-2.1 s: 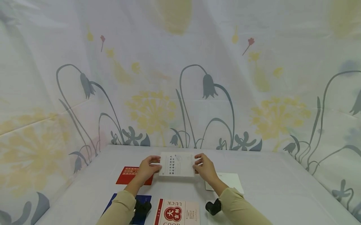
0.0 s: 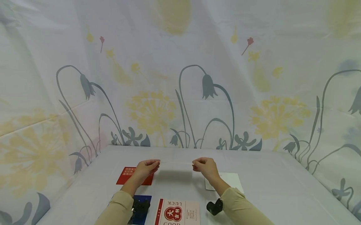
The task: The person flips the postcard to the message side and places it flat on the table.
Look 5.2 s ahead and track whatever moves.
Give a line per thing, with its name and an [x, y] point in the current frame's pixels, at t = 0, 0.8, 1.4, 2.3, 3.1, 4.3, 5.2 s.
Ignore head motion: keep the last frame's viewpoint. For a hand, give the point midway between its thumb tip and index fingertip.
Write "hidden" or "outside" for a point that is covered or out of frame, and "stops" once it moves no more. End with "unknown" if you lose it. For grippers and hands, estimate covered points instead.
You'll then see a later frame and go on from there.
white postcard with black text: [176, 163] [175, 165] [175, 166] [176, 171] [175, 176] stops
left hand: [161, 162] [160, 161] [160, 162] [162, 168] [161, 173] [161, 168] [165, 180]
right hand: [195, 161] [194, 163] [194, 163] [194, 168] [193, 174] [193, 170] [188, 182]

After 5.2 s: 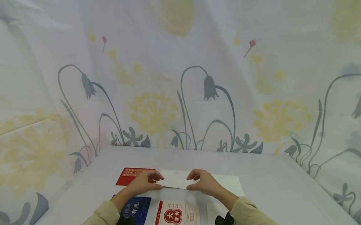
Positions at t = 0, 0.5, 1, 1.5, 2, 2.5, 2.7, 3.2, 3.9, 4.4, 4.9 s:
Good Luck postcard: [177, 216] [177, 216] [177, 216] [177, 216] [176, 215] [175, 212] [175, 210] [176, 199] [179, 194] [175, 204] [174, 208]
left hand: [165, 182] [165, 193] [164, 204] [165, 214] [164, 216] [165, 213] [165, 207] [162, 189] [161, 194] [159, 199] [159, 203]
right hand: [188, 184] [187, 192] [187, 205] [188, 219] [187, 221] [189, 217] [190, 208] [192, 195] [199, 196] [196, 202] [195, 208]

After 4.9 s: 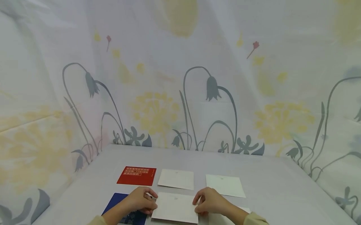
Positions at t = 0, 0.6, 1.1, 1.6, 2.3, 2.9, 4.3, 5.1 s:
Good Luck postcard: [175, 207] [176, 210] [170, 200] stops
left hand: [160, 202] [159, 205] [157, 197] [147, 188] [136, 179] [130, 175] stops
right hand: [196, 208] [196, 210] [194, 205] [181, 194] [164, 184] [157, 178] [153, 183] [152, 183]

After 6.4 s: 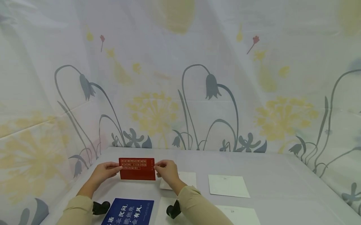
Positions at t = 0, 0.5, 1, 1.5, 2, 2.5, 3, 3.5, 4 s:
red postcard: [137, 169] [136, 168] [138, 170] [137, 173] [138, 175] [138, 178] stops
left hand: [124, 166] [122, 167] [124, 169] [124, 172] [126, 175] [123, 175] [121, 170] [123, 176] [120, 190]
right hand: [156, 166] [156, 167] [157, 171] [155, 175] [156, 176] [157, 177] [153, 177] [150, 182] [147, 195]

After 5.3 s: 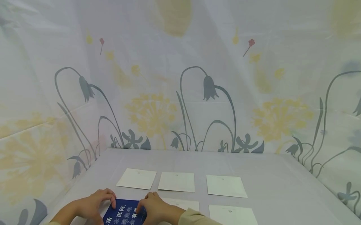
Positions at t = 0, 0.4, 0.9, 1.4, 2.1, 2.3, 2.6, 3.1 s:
blue postcard: [124, 213] [125, 212] [126, 204] [125, 197] [123, 198] [123, 199] [121, 200] [122, 204]
left hand: [112, 215] [113, 213] [115, 189] [108, 192] [105, 195] [105, 195] [105, 197] [106, 201]
right hand: [140, 220] [144, 211] [146, 197] [145, 196] [146, 200] [146, 202] [146, 202] [146, 207]

